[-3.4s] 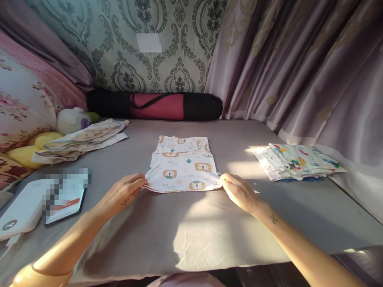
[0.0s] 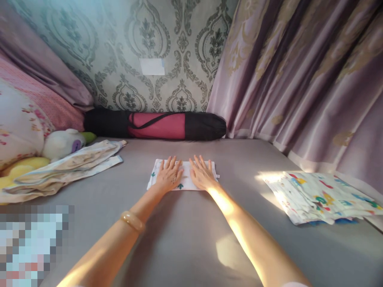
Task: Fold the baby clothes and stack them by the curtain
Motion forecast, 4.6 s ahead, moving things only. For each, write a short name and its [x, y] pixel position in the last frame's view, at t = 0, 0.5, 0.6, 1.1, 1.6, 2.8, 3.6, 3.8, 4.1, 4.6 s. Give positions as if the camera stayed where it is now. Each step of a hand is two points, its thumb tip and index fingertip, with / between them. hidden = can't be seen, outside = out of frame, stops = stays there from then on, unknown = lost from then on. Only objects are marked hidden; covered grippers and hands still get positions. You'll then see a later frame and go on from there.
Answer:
white baby garment with orange lion print: [185, 175] [185, 175] [185, 175] [185, 175] [185, 175] [184, 175] [184, 173] [184, 171] [188, 162] [188, 200]
left hand: [181, 171]/[180, 162] [178, 171]/[176, 162] [175, 170]/[171, 161] [170, 169]/[167, 161] [162, 173]/[159, 164] [174, 164]/[174, 160] [166, 163]/[165, 162] [163, 158]/[162, 158] [160, 160]/[159, 158] [153, 221]/[164, 217]
right hand: [191, 171]/[189, 160] [193, 171]/[192, 162] [196, 170]/[197, 160] [200, 168]/[201, 160] [205, 171]/[207, 163] [206, 164]/[204, 160] [206, 162]/[204, 160] [210, 159]/[208, 157] [224, 163]/[216, 161] [226, 214]/[216, 213]

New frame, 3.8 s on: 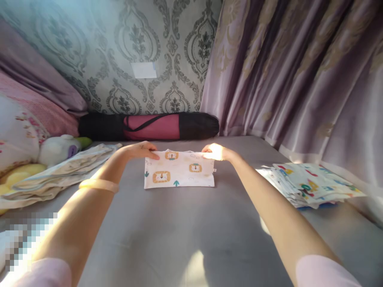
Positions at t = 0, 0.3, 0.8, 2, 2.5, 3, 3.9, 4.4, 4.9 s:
white baby garment with orange lion print: [180, 169] [182, 160] [184, 196] [185, 200] stops
left hand: [159, 158]/[157, 158] [155, 159]/[155, 157] [151, 217]/[162, 213] [188, 198]/[186, 184] [185, 197]/[183, 183] [177, 196]/[172, 184] [150, 187]/[155, 182] [138, 186]/[149, 181] [136, 186]/[147, 181]
right hand: [204, 157]/[202, 155] [216, 159]/[209, 158] [220, 206]/[211, 206] [193, 198]/[189, 184] [196, 195]/[193, 181] [201, 193]/[201, 181] [174, 203]/[169, 189] [163, 209]/[160, 192] [152, 209]/[151, 193]

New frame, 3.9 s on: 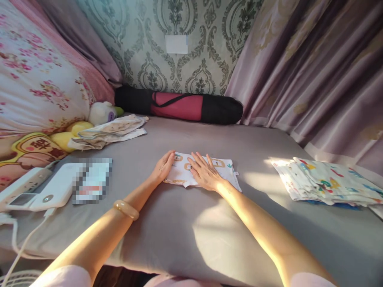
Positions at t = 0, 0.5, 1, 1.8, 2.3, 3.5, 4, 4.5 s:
white baby garment with orange lion print: [200, 171] [200, 171] [200, 171] [200, 171] [200, 171] [196, 173] [218, 169] [247, 163]
left hand: [174, 154]/[176, 152] [165, 150]/[172, 150] [163, 150]/[171, 149] [195, 170]/[195, 161] [192, 167]/[192, 158] [174, 163]/[170, 163] unknown
right hand: [192, 170]/[189, 159] [183, 172]/[181, 160] [174, 171]/[173, 160] [199, 170]/[198, 160] [205, 168]/[206, 158] [235, 174]/[233, 172] unknown

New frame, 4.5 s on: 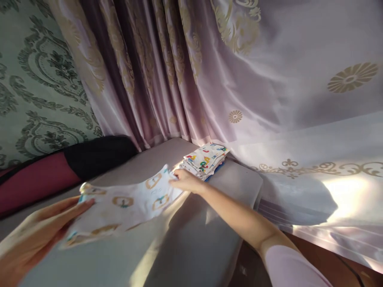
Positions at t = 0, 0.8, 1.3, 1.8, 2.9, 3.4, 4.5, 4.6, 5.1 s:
white baby garment with orange lion print: [124, 207] [201, 154] [204, 157] stops
left hand: [101, 186]/[106, 191] [189, 154]/[186, 151] [192, 164]/[189, 162] [193, 164]/[190, 164] [69, 243]/[75, 231] [68, 240]/[73, 230] [21, 260]/[34, 251] outside/[12, 261] unknown
right hand: [170, 183]/[171, 183] [219, 142]/[215, 139] [224, 143]/[220, 140] unknown

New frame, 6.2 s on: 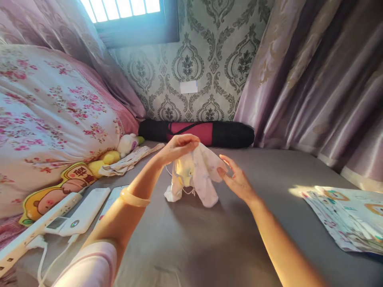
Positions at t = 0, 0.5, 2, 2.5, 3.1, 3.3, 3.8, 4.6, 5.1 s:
white tie-front baby shirt with blue trim: [194, 171] [221, 184] [227, 193] [230, 191] [221, 187] [220, 180] [232, 215] [224, 192] [223, 174]
left hand: [199, 144]/[199, 145] [214, 171]/[215, 166] [219, 192]/[211, 191] [210, 191]/[215, 191] [201, 163]/[200, 164] [193, 147]/[195, 144] [190, 147]/[191, 147] [200, 151]/[200, 152] [202, 142]/[201, 144]
right hand: [218, 169]/[218, 158] [251, 168]/[250, 169] [238, 169]/[240, 173] [244, 167]/[246, 172] [247, 170]/[245, 171] [252, 160]/[248, 161] [280, 168]/[270, 161] [263, 162]/[257, 160] [255, 149]/[253, 151]

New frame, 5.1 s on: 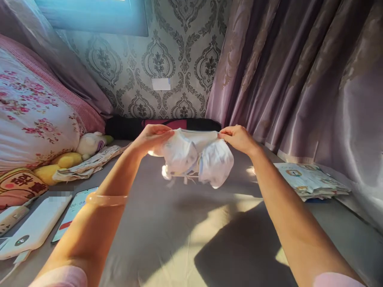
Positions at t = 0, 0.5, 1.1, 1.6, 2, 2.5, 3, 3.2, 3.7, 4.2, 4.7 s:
white tie-front baby shirt with blue trim: [193, 157] [190, 145] [192, 149] [196, 174] [193, 224] [191, 203] [187, 186] [187, 186] [186, 187] [185, 182] [185, 183]
left hand: [174, 132]/[174, 135] [172, 124]/[172, 127] [169, 122]/[170, 122] [149, 117]/[150, 112] [172, 177]/[170, 181] [173, 170]/[171, 173] [174, 159]/[172, 163] [177, 160]/[174, 163] [177, 160]/[174, 160] [203, 185]/[207, 181] [206, 195]/[207, 188]
right hand: [216, 136]/[216, 138] [216, 131]/[215, 133] [218, 125]/[217, 126] [241, 130]/[236, 129] [210, 177]/[212, 181] [205, 173]/[206, 175] [200, 161]/[200, 163] [198, 161]/[197, 161] [198, 158]/[197, 160] [230, 180]/[230, 175] [234, 166]/[229, 165]

